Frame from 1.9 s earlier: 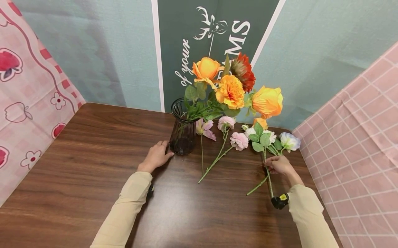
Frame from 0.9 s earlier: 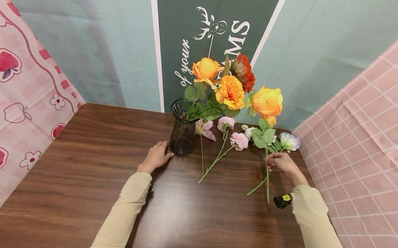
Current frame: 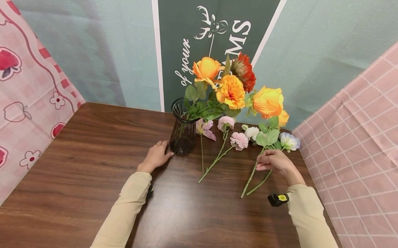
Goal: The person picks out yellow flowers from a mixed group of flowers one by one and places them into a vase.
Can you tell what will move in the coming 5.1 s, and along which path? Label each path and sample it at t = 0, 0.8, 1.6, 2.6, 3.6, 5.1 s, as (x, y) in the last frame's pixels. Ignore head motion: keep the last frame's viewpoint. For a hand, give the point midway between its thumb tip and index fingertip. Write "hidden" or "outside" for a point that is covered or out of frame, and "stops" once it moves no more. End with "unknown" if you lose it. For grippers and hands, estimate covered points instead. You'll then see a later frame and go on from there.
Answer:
yellow-orange rose with leafy stem: (267, 141) (262, 144) (263, 147) (267, 146) (264, 126) (264, 117)
right hand: (264, 161) (256, 159) (251, 160) (252, 155) (248, 134) (245, 117)

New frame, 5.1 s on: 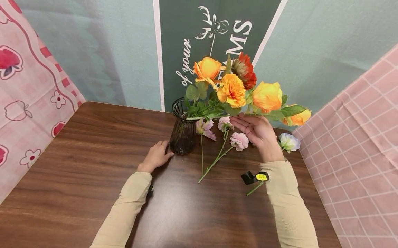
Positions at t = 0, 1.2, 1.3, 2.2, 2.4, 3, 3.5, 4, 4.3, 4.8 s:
yellow-orange rose with leafy stem: (264, 115) (271, 105) (271, 104) (266, 96) (263, 94) (256, 93) (255, 93) (256, 94) (256, 94) (253, 90)
right hand: (246, 116) (242, 106) (241, 105) (230, 101) (227, 103) (219, 107) (218, 107) (222, 105) stops

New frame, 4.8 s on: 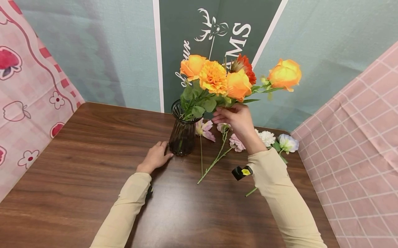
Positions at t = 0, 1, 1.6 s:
yellow-orange rose with leafy stem: (252, 92) (239, 96) (239, 95)
right hand: (221, 109) (209, 115) (210, 117)

